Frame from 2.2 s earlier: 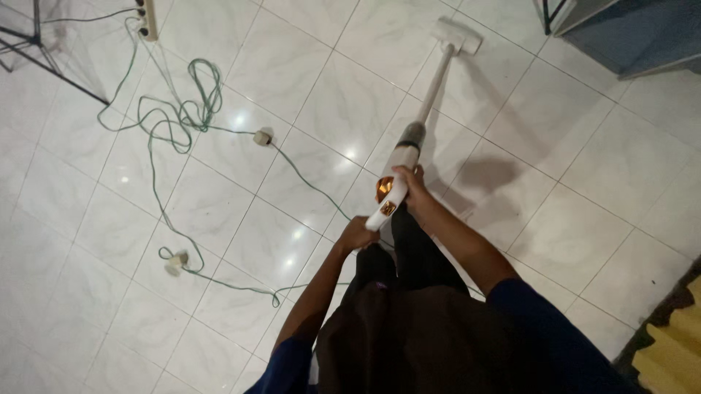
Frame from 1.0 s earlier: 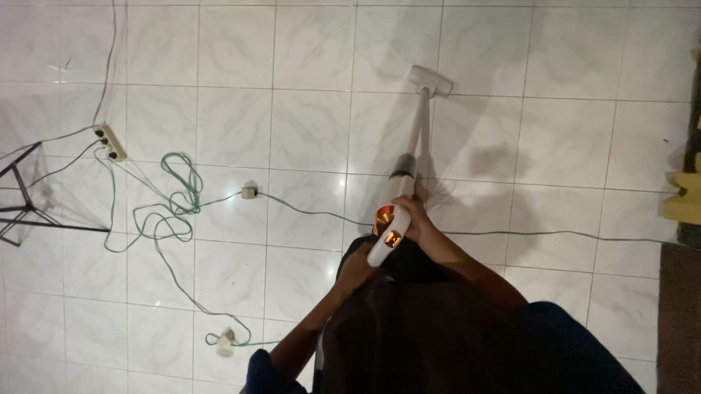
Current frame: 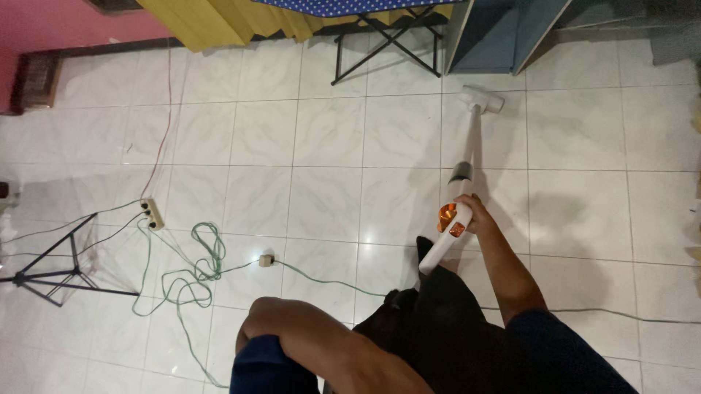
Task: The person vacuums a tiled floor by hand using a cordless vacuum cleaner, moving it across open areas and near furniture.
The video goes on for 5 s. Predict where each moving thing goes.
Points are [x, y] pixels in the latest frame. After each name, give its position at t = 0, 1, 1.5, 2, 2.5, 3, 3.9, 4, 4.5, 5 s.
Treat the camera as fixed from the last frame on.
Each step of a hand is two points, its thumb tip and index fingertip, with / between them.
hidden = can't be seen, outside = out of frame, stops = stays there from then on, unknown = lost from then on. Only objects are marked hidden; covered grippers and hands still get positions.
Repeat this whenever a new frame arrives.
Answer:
white stick vacuum cleaner: [460, 184] [476, 253] [577, 208] [540, 255] [486, 321] [601, 296] [565, 282] [546, 290] [490, 281] [587, 217]
left hand: outside outside [590, 375]/[581, 377] outside [409, 360]/[413, 335] [536, 335]/[530, 313] [503, 330]/[493, 311] [489, 340]/[484, 317] outside outside
right hand: [454, 192]/[461, 188] [467, 263]/[462, 257] [563, 217]/[565, 216] [529, 263]/[523, 261] [464, 320]/[456, 314] [585, 302]/[568, 296] [536, 285]/[537, 283] [511, 292]/[492, 287] [470, 291]/[458, 289] [556, 258]/[558, 233]

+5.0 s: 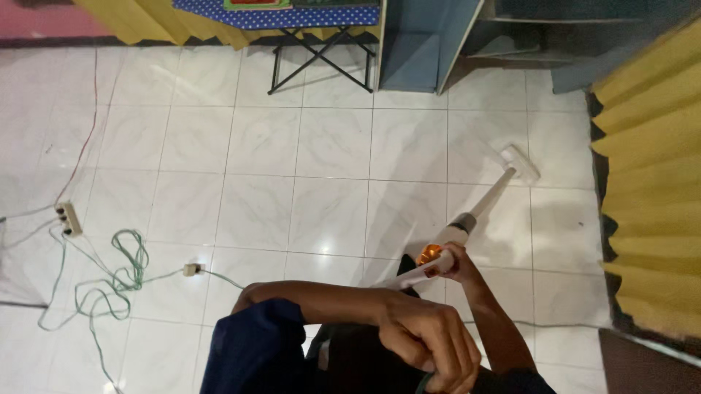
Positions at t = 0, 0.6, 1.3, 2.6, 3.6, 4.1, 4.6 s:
white stick vacuum cleaner: [456, 232] [435, 236] [369, 275] [375, 263] [440, 180] [418, 201] [330, 297]
left hand: [425, 370]/[422, 384] [415, 371]/[430, 369] [347, 333]/[358, 296] [357, 336]/[354, 312] [425, 214]/[419, 198] [405, 259]/[406, 234] outside/[310, 375]
right hand: [428, 269]/[433, 245] [421, 240]/[409, 244] [372, 282]/[367, 278] [368, 273]/[372, 267] [442, 169]/[428, 173] [417, 197]/[411, 202] [325, 311]/[348, 295]

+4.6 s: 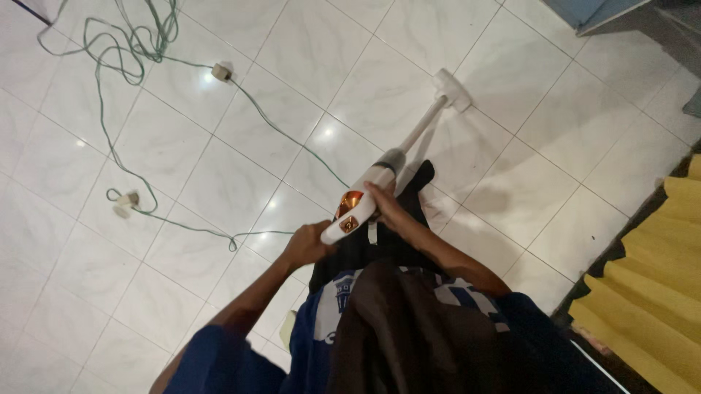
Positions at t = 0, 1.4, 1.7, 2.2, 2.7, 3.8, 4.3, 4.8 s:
white stick vacuum cleaner: [381, 174] [399, 128] [371, 158] [414, 67] [428, 22] [339, 78] outside [326, 3]
left hand: [336, 248]/[335, 229] [383, 205]/[377, 193] [349, 237]/[346, 222] [396, 146]/[389, 139] [420, 93]/[408, 85] [337, 161]/[329, 157] [359, 59]/[348, 72] [334, 72]/[331, 82]
right hand: [369, 183]/[387, 181] [392, 143]/[401, 134] [361, 176]/[377, 163] [407, 81]/[420, 79] [427, 26]/[428, 29] [336, 92]/[349, 81] outside [323, 19]/[342, 15]

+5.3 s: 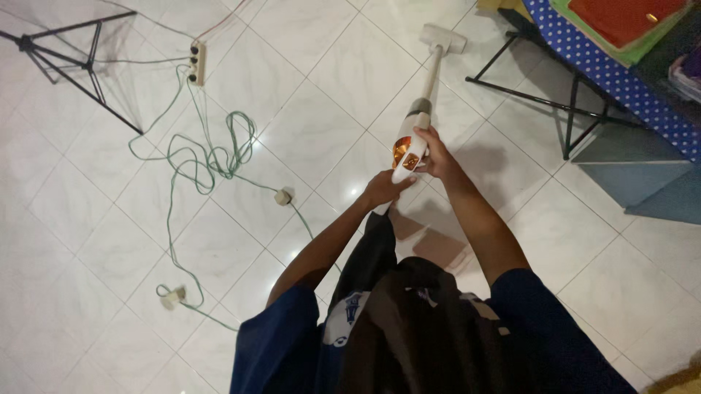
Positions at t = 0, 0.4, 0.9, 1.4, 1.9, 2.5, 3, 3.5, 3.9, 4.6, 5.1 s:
white stick vacuum cleaner: [415, 124] [420, 88] [398, 187] [396, 174] [395, 56] [384, 97] [381, 120] outside outside [351, 90] [328, 5]
left hand: [415, 178]/[405, 184] [414, 144]/[402, 155] [404, 257]/[398, 258] [405, 248]/[401, 238] [411, 114]/[406, 112] [401, 159]/[396, 158] [396, 193]/[391, 190] [397, 41]/[390, 52] [384, 46]/[380, 58] [385, 163]/[381, 173] [362, 70]/[358, 79]
right hand: [417, 130]/[421, 127] [418, 97]/[428, 94] [393, 197]/[404, 175] [395, 176]/[404, 160] [400, 56]/[405, 53] [385, 119]/[399, 102] [382, 154]/[390, 133] [387, 15]/outside [372, 14]/[377, 0] [359, 117]/[361, 99] [337, 33]/[339, 18]

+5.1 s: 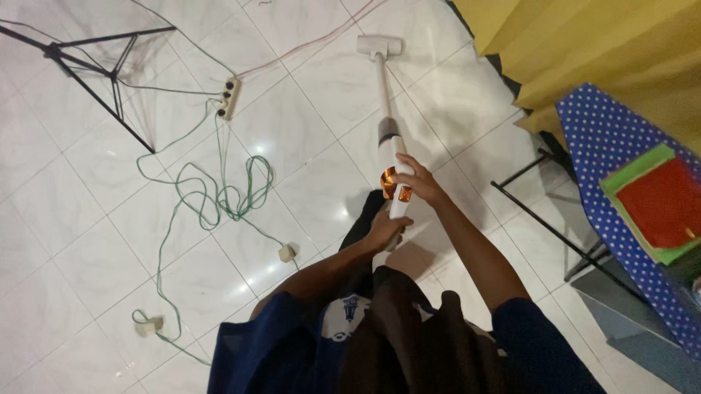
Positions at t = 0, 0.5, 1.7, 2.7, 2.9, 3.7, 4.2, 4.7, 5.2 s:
white stick vacuum cleaner: [391, 146] [390, 63] [393, 246] [434, 228] [391, 264] [411, 313] [493, 317] [443, 365] outside
left hand: [410, 218]/[404, 222] [405, 138]/[402, 138] [342, 314]/[337, 315] [385, 283]/[384, 280] [326, 314]/[322, 313] [340, 348]/[340, 343] [430, 353]/[425, 349] outside outside
right hand: [395, 178]/[397, 155] [399, 85]/[403, 76] [369, 275]/[391, 260] [419, 246]/[437, 237] [366, 285]/[390, 273] [394, 317]/[393, 309] [484, 320]/[502, 314] [430, 369]/[444, 360] outside/[419, 393]

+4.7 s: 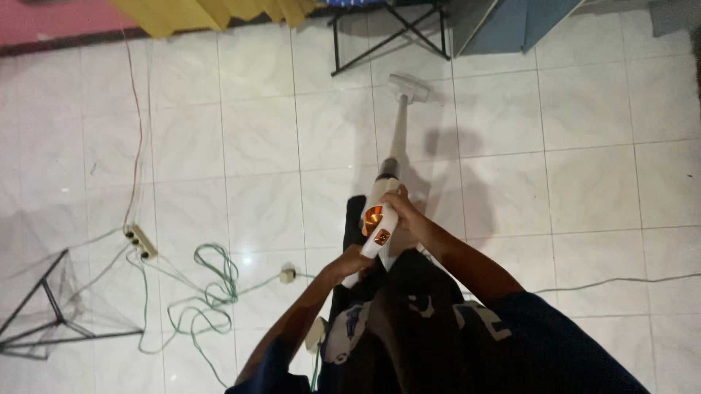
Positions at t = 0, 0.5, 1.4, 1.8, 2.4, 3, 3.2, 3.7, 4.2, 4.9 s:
white stick vacuum cleaner: [384, 185] [410, 220] [513, 122] [514, 125] [665, 72] [599, 112] [583, 115] [635, 92] outside [625, 92]
left hand: [373, 263]/[373, 264] [372, 305]/[371, 298] [479, 186]/[469, 186] [477, 177]/[474, 170] [647, 126]/[625, 121] [580, 136]/[552, 145] [556, 132]/[529, 146] [614, 109]/[586, 122] outside/[692, 80] [606, 76]/[569, 95]
right hand: [381, 198]/[398, 186] [399, 230]/[407, 223] [501, 133]/[501, 129] [498, 135]/[503, 138] [659, 76]/[662, 84] [578, 119]/[577, 123] [554, 127]/[557, 136] [610, 96]/[611, 105] outside [591, 102]/[582, 118]

